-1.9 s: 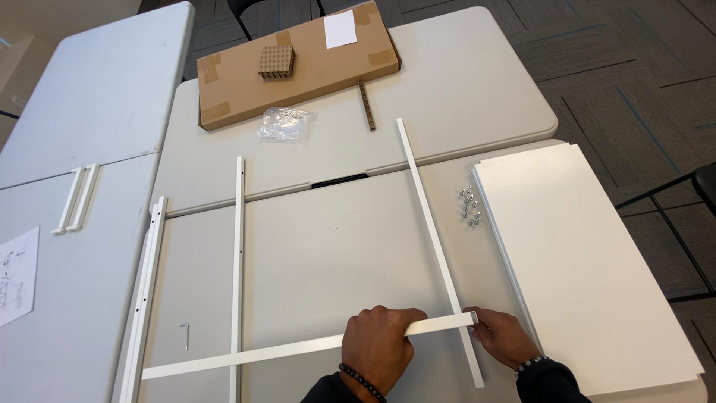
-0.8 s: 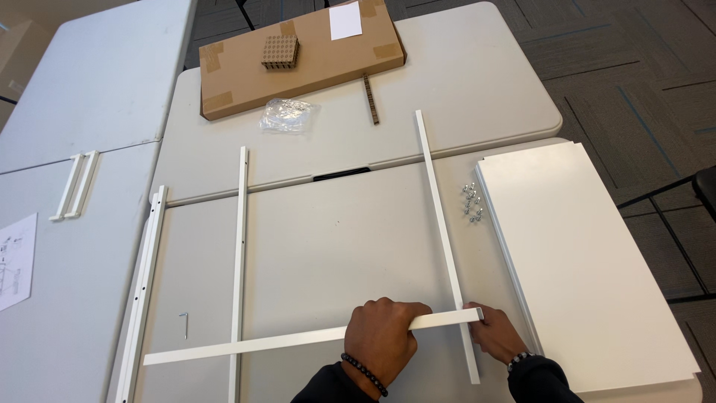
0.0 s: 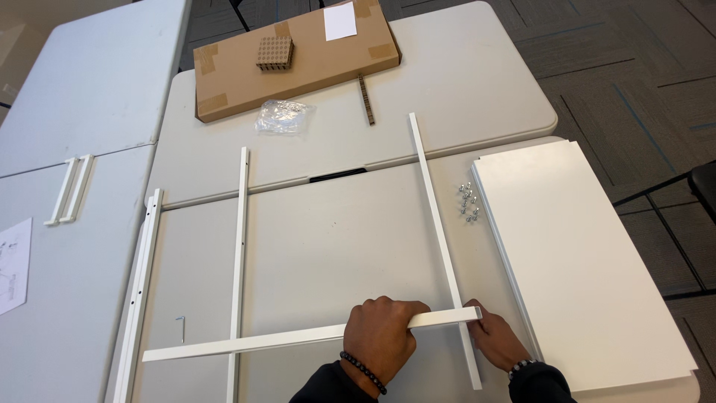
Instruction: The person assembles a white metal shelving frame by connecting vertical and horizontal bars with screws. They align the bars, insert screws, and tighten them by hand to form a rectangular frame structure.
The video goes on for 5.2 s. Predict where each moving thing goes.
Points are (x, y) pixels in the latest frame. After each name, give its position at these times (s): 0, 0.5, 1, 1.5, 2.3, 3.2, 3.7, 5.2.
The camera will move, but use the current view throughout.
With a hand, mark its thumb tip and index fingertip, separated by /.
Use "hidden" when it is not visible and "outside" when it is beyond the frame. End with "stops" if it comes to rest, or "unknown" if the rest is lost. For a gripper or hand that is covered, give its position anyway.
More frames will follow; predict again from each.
long white metal bar: (443, 242) (443, 241) (442, 241) (443, 237) (441, 237) (441, 236) (441, 237) (429, 228)
left hand: (395, 332)/(425, 320) (394, 332)/(426, 319) (396, 333)/(426, 318) (394, 327)/(423, 313) (394, 325)/(425, 311) (394, 324)/(426, 307) (396, 323)/(429, 307) (397, 315)/(418, 305)
right hand: (470, 316)/(463, 321) (473, 315)/(467, 323) (472, 315)/(467, 327) (470, 308)/(467, 318) (467, 299)/(467, 317) (471, 308)/(468, 317) (475, 305)/(469, 311) (450, 326)/(451, 286)

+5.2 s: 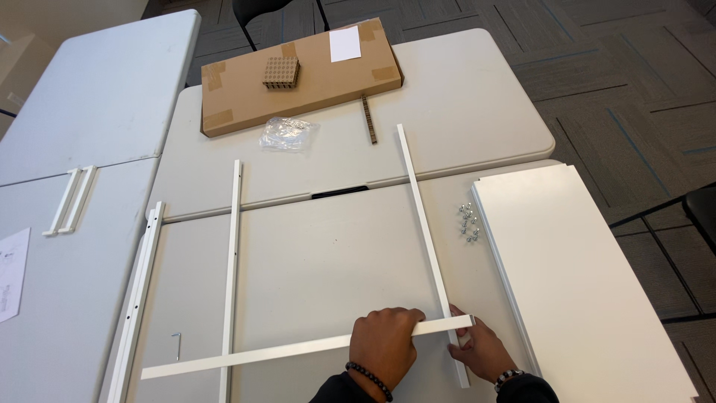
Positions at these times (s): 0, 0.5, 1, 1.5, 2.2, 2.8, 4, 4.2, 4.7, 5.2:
white shelf panel: (308, 347) (311, 343) (310, 340) (312, 338) (307, 348) (321, 349) (320, 341) (321, 337) (270, 362) (267, 361)
small silver screw: hidden hidden hidden (468, 247) (502, 278) (509, 306) (471, 274) stops
left hand: (398, 337)/(419, 327) (400, 327)/(405, 331) (398, 327)/(404, 332) (399, 327)/(405, 330) (402, 327)/(407, 330) (424, 330)/(420, 329) (422, 327)/(415, 322) (345, 338)/(337, 330) outside/(112, 402) outside
right hand: (450, 348)/(451, 307) (466, 344)/(462, 321) (476, 255)/(474, 249) (470, 247)/(469, 246) (496, 280)/(491, 280) (516, 316)/(494, 305) (435, 274)/(426, 270) (352, 330)/(350, 311) (186, 377)/(181, 363) (179, 368)/(184, 355)

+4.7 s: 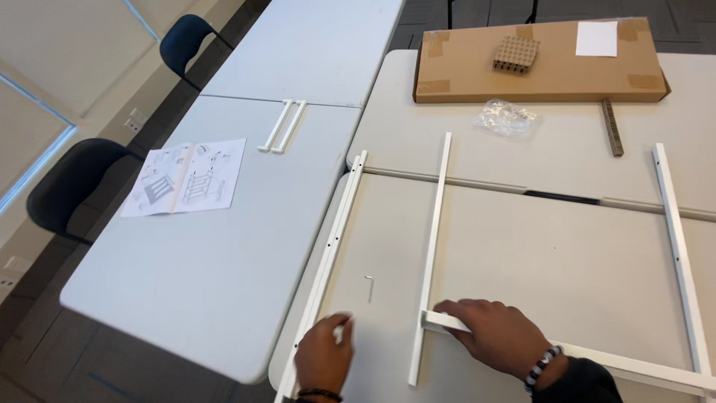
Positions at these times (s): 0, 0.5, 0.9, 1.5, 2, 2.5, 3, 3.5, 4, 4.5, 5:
white shelf panel: (576, 356) (587, 353) (601, 346) (608, 349) (609, 349) (611, 355) (603, 351) stops
long white metal bar: (327, 266) (327, 266) (325, 253) (339, 251) (376, 257) (418, 225) (434, 223) (435, 207) (436, 220) stops
left hand: (354, 322)/(355, 318) (320, 358)/(318, 342) (308, 352)/(304, 322) (317, 358)/(315, 334) (369, 346)/(378, 330) (413, 335)/(415, 303) (418, 336)/(420, 301) (420, 330)/(420, 291) (402, 328)/(408, 299) (380, 275)/(379, 274) (426, 309)/(423, 284)
right hand: (453, 328)/(438, 311) (441, 316)/(433, 304) (451, 317)/(447, 305) (469, 317)/(460, 312) (469, 318)/(459, 311) (444, 317)/(449, 313) (410, 273)/(424, 262) (410, 278)/(430, 262) (409, 281)/(428, 264) (415, 283)/(429, 264) (411, 282)/(433, 275)

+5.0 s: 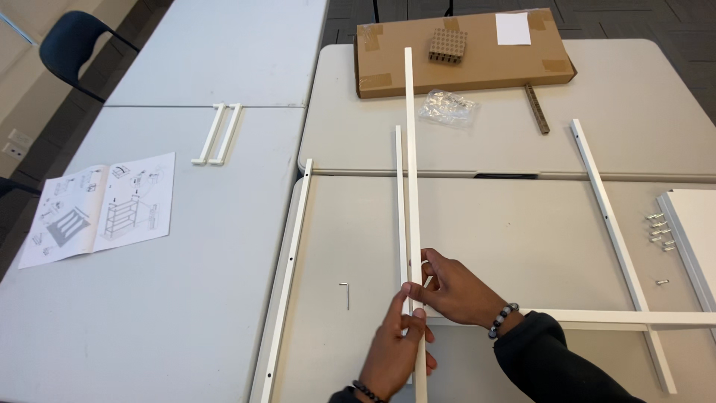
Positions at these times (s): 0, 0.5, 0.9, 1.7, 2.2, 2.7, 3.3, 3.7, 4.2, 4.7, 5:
long white metal bar: (414, 218) (418, 199) (424, 199) (430, 185) (438, 192) (612, 130) outside outside outside (671, 137) (506, 160)
small silver screw: hidden hidden hidden hidden hidden hidden hidden (666, 246) outside (629, 248) (519, 262)
left hand: (427, 312)/(414, 285) (435, 299)/(430, 281) (430, 300)/(428, 300) (429, 288)/(428, 299) (436, 285)/(431, 281) (600, 238)/(601, 245) outside outside outside (656, 255)/(635, 246) (527, 267)/(524, 273)
right hand: (404, 286)/(421, 274) (409, 284)/(420, 272) (472, 265)/(464, 255) (587, 289)/(560, 268) (436, 258)/(428, 253) (593, 206)/(570, 202) outside (666, 245)/(669, 248) outside (635, 241)/(628, 239) (522, 263)/(517, 259)

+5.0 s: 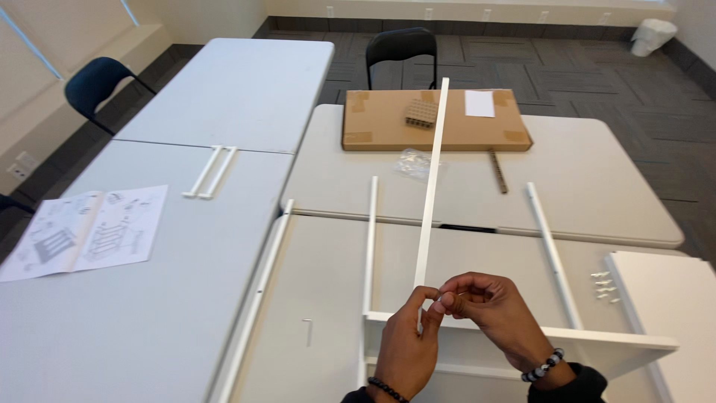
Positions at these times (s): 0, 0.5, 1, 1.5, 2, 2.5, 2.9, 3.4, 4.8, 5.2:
long white metal bar: (428, 207) (347, 205) (350, 224) (350, 218) (352, 210) (362, 207) (354, 209) (357, 221) (353, 238) (352, 243)
small silver screw: (440, 296) (348, 288) (323, 308) (340, 295) (339, 297) (339, 294) (348, 312) hidden hidden (345, 360)
left hand: (440, 298)/(443, 305) (340, 291)/(351, 307) (316, 307)/(321, 298) (334, 295)/(340, 290) (345, 312)/(338, 288) (342, 327)/(337, 296) (342, 325)/(338, 308) (346, 340)/(348, 331) (349, 373)/(350, 366) (345, 363)/(347, 357)
right hand: (443, 296)/(442, 293) (337, 268)/(329, 264) (346, 273)/(342, 252) (343, 274)/(337, 254) (340, 274)/(337, 260) (339, 287)/(341, 270) (344, 291)/(341, 273) (350, 295)/(348, 284) (340, 331)/(344, 304) (343, 335)/(347, 313)

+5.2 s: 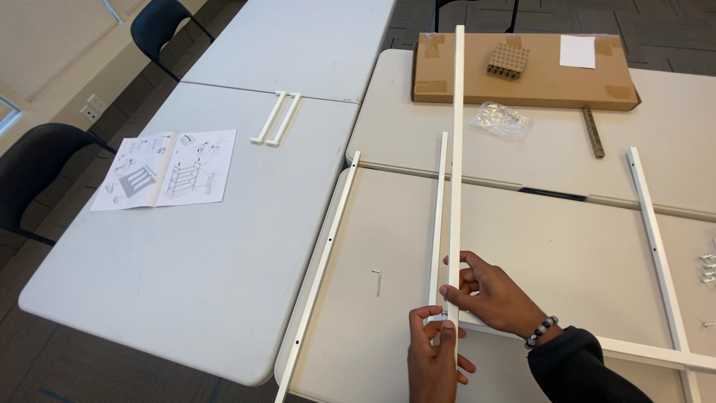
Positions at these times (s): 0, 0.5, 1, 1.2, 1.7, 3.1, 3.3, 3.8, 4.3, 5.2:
long white metal bar: (455, 196) (462, 207) (462, 219) (465, 209) (467, 207) (466, 213) stops
small silver screw: (444, 315) (446, 312) (450, 313) (451, 308) (451, 305) hidden hidden hidden (452, 302) hidden
left hand: (446, 317)/(443, 312) (444, 304)/(445, 310) (451, 310)/(453, 315) (448, 309)/(453, 303) (449, 297)/(447, 292) (453, 306)/(450, 291) (452, 301)/(450, 295) (452, 305)/(450, 295) (451, 304)/(446, 297) (447, 301)/(442, 294)
right hand: (443, 289)/(443, 268) (445, 289)/(448, 271) (448, 290)/(454, 271) (450, 286)/(455, 268) (451, 281)/(464, 269) (451, 282)/(467, 273) stops

